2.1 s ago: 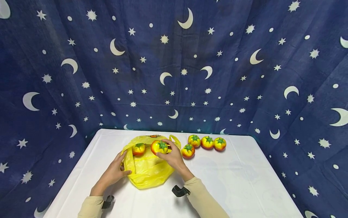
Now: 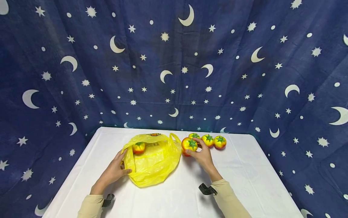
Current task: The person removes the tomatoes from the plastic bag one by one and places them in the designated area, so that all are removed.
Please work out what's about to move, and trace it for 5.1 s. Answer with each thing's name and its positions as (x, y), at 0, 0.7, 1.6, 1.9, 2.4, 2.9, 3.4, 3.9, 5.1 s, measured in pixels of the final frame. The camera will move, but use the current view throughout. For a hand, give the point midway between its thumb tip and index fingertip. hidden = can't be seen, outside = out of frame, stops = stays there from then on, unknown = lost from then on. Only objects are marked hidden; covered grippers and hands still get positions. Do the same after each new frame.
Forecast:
yellow-red tomato with green top: (189, 145) (199, 146) (203, 149) stops
right hand: (190, 145) (201, 145) (205, 150) (206, 150) (206, 150) (208, 148) (203, 142) (185, 143) (153, 151)

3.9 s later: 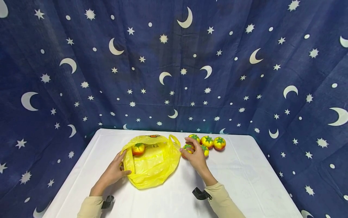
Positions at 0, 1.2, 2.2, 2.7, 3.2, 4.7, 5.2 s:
right hand: (184, 144) (153, 152) (141, 151) (140, 149) (139, 148) (141, 152) (143, 152)

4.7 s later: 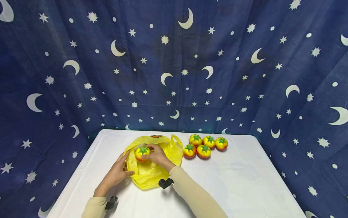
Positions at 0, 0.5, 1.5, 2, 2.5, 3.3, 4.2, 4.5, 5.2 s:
yellow-red tomato with green top: (142, 154) (144, 153) (154, 152) (162, 152) (174, 148) (190, 149) (205, 150) (209, 153) (219, 153)
right hand: (143, 153) (145, 152) (155, 150) (164, 150) (176, 147) (192, 149) (209, 150) (212, 152) (223, 152)

